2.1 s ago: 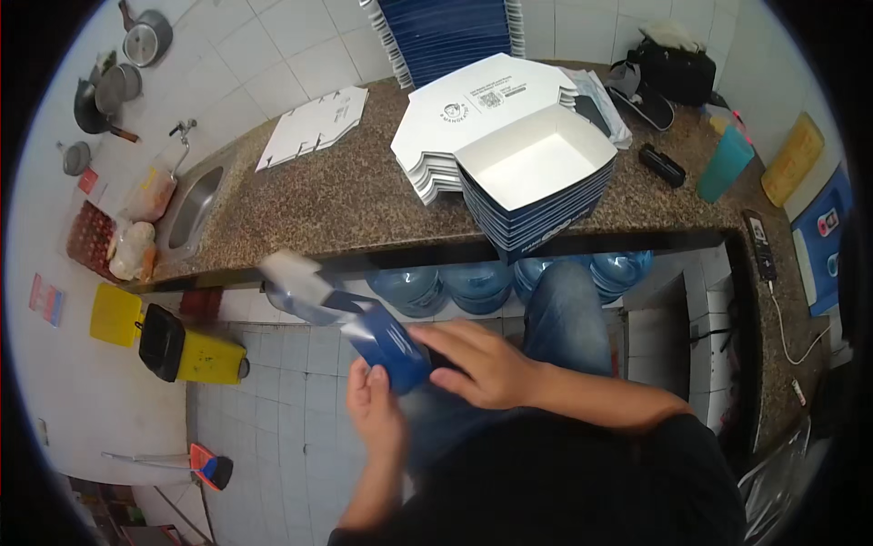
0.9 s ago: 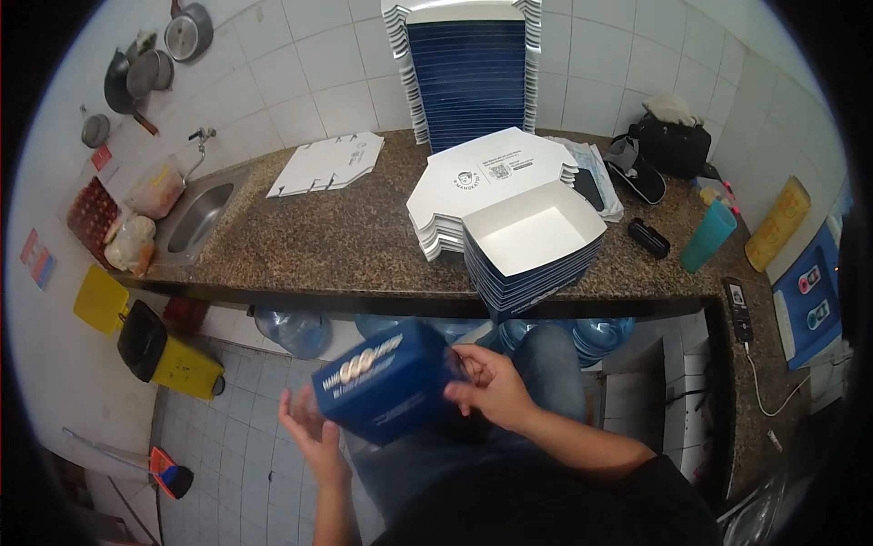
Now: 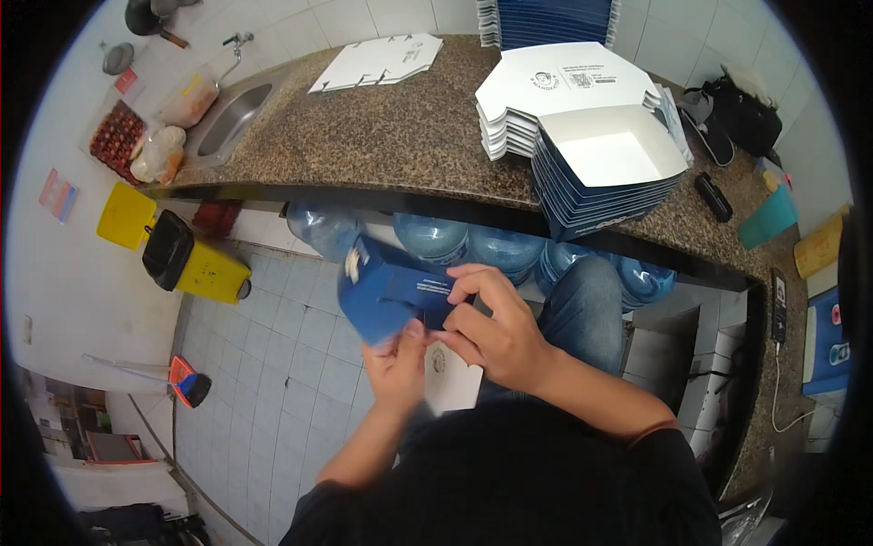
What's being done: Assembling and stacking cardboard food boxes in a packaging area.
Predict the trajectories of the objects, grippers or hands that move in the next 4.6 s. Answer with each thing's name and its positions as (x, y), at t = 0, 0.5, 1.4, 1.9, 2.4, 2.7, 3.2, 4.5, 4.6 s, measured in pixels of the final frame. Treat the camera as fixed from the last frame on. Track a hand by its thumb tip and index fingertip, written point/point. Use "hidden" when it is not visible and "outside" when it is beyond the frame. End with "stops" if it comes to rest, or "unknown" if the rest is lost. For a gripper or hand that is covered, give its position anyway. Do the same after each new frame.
blue and white cardboard food box: (402, 303) (429, 309) (438, 366) (466, 239) (604, 106) (607, 117) (603, 128) (620, 66) (637, 54)
short stack of nested blue food boxes: (593, 164) (593, 164) (593, 164) (593, 164) (593, 164) (593, 164) (606, 197) (626, 135) (642, 120)
left hand: (409, 315)/(410, 310) (439, 341)/(433, 283) (462, 422)/(409, 348) (489, 386)/(402, 264) (553, 161)/(541, 139) (567, 157)/(548, 158) (565, 151)/(552, 120) (569, 146)/(524, 71) (597, 118)/(530, 37)
right hand: (441, 345)/(456, 325) (474, 315)/(478, 288) (440, 326)/(431, 299) (528, 184)/(556, 146) (646, 121)/(655, 93) (652, 126)/(655, 103) (657, 126)/(655, 113) (685, 201)/(735, 103) (684, 173)/(743, 98)

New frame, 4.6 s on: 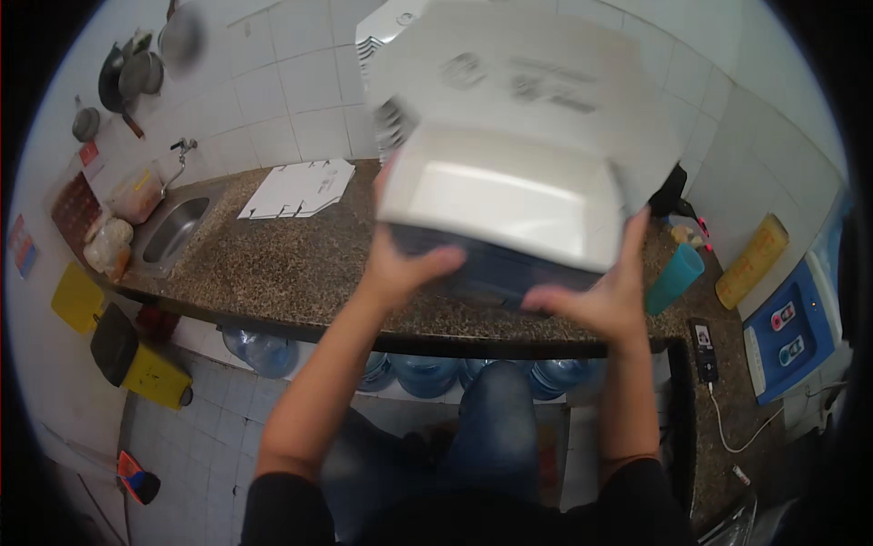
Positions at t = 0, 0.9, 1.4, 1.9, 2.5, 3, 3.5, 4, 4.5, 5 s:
short stack of nested blue food boxes: (494, 259) (678, 82) outside outside (448, 11) (438, 2) (438, 6) (440, 11) (440, 11) (434, 19)
tall stack of nested blue food boxes: (379, 34) (447, 161) (449, 184) (446, 186) (434, 179) (430, 178) (433, 180) (432, 177) (430, 175) (442, 176)
left hand: (462, 259)/(415, 179) (402, 118)/(379, 99) (395, 123)/(367, 76) (396, 135)/(352, 83) (399, 126)/(352, 77) (397, 65)/(367, 92) (389, 80)/(358, 98) (389, 84)/(359, 100) (388, 84)/(361, 97) (412, 120)/(344, 37)
right hand: (544, 293)/(622, 187) (741, 152)/(703, 108) outside (554, 3)/(526, 5) outside/(511, 14) (532, 5)/(526, 9) (529, 16)/(529, 3) (532, 21)/(533, 4) (532, 20)/(533, 5) (520, 35)/outside

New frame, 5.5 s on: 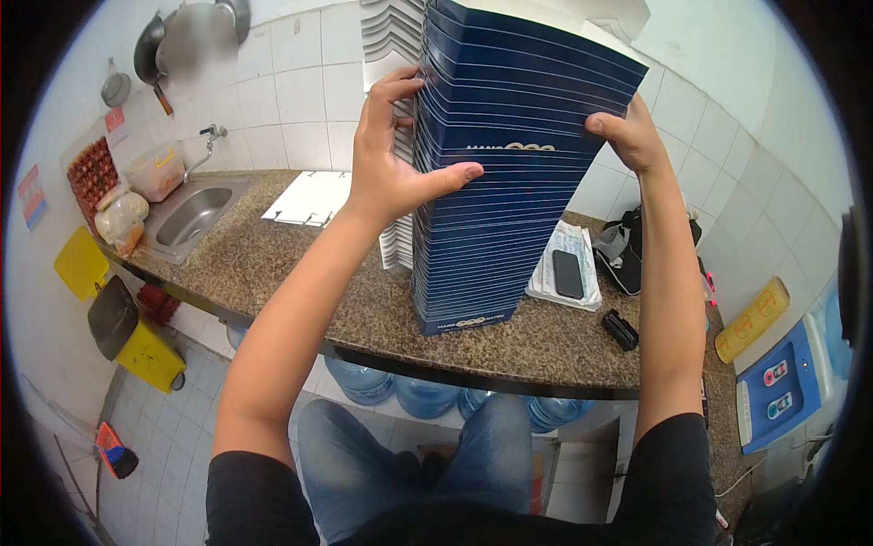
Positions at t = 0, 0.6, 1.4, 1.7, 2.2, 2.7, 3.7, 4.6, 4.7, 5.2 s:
tall stack of nested blue food boxes: (491, 212) (494, 198) (483, 192) (487, 198) (487, 210) (481, 192) (501, 192) (490, 187) stops
left hand: (476, 174)/(417, 76) (425, 71)/(426, 62) (468, 169)/(390, 116) (502, 184)/(424, 141) (504, 185)/(426, 150) (469, 154)/(404, 104) (452, 110)/(417, 49) (425, 10)/outside (421, 21)/(413, 26) (408, 2)/outside
right hand: (582, 125)/(588, 65) (648, 58)/(595, 38) (468, 97)/outside (443, 105)/(471, 27) (450, 125)/(444, 56) (560, 27)/outside (625, 67)/(577, 34) (562, 34)/(576, 41) (558, 38)/(571, 44) (556, 27)/(574, 30)

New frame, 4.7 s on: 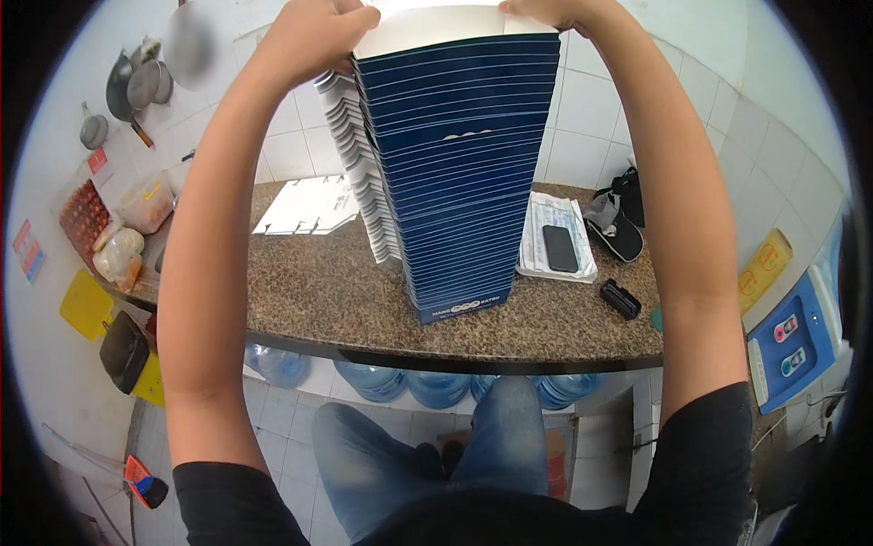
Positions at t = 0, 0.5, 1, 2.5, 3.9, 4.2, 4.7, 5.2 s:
tall stack of nested blue food boxes: (460, 175) (461, 175) (458, 165) (400, 259) (389, 319) (391, 319) (385, 320) (397, 317)
left hand: (360, 23)/(355, 29) (341, 9)/(335, 6) (478, 206)/(374, 139) (281, 321)/(287, 264) (340, 313)/(313, 271) (389, 316)/(380, 269) (390, 329)/(371, 269) (392, 327)/(380, 275)
right hand: (507, 13)/(523, 17) (499, 3)/(521, 3) (415, 55)/(418, 13) (477, 143)/(497, 116) (421, 315)/(415, 260) (407, 316)/(399, 267) (397, 340)/(380, 294) (430, 259)/(425, 222)

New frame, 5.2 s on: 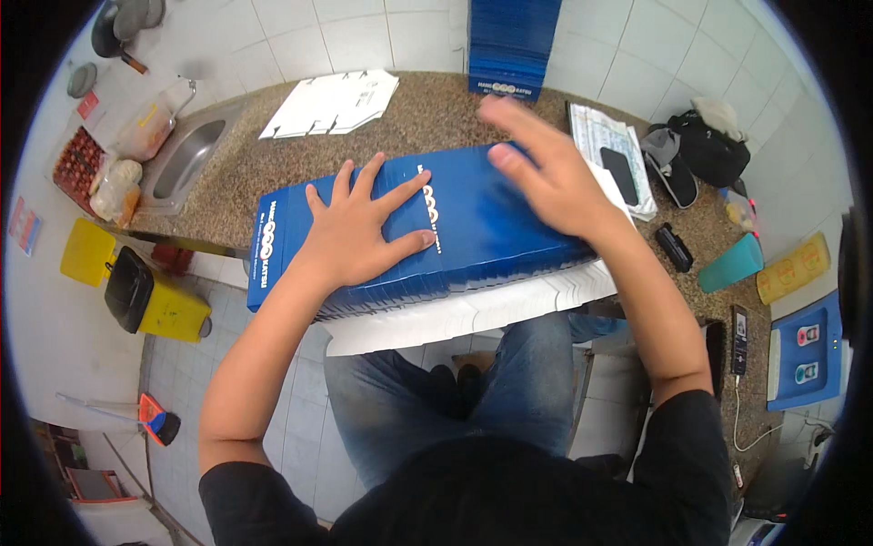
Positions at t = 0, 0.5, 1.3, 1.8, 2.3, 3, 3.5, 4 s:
left hand: (430, 244)/(417, 179) (440, 235)/(421, 173) (436, 213)/(406, 151) (410, 178)/(407, 155) (411, 170)/(403, 142) (317, 315)/(297, 248) (384, 301)/(365, 227) (514, 263)/(508, 207)
right hand: (495, 164)/(486, 117) (472, 275)/(465, 178) (453, 225)/(448, 160) (438, 173)/(453, 158) (426, 172)/(434, 149) (422, 294)/(404, 227) (508, 274)/(491, 186) (548, 261)/(542, 209)

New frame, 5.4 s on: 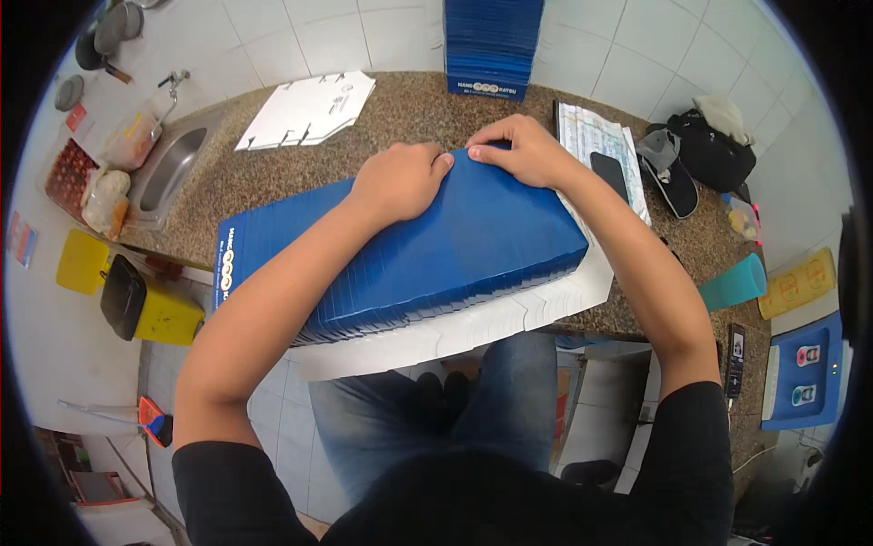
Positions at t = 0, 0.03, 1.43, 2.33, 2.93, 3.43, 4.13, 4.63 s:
tall stack of nested blue food boxes: (409, 253) (409, 252) (394, 250) (479, 195) (364, 106) (381, 77) (394, 137) (387, 146)
left hand: (446, 160)/(431, 168) (447, 159)/(432, 167) (309, 327)/(236, 327) (311, 334)/(304, 296) (418, 299)/(295, 284) (382, 287)/(358, 222) (381, 282)/(371, 231) (373, 268)/(366, 236)
right hand: (473, 156)/(472, 150) (473, 155)/(472, 150) (520, 283)/(549, 248) (674, 60)/(652, 3) unknown

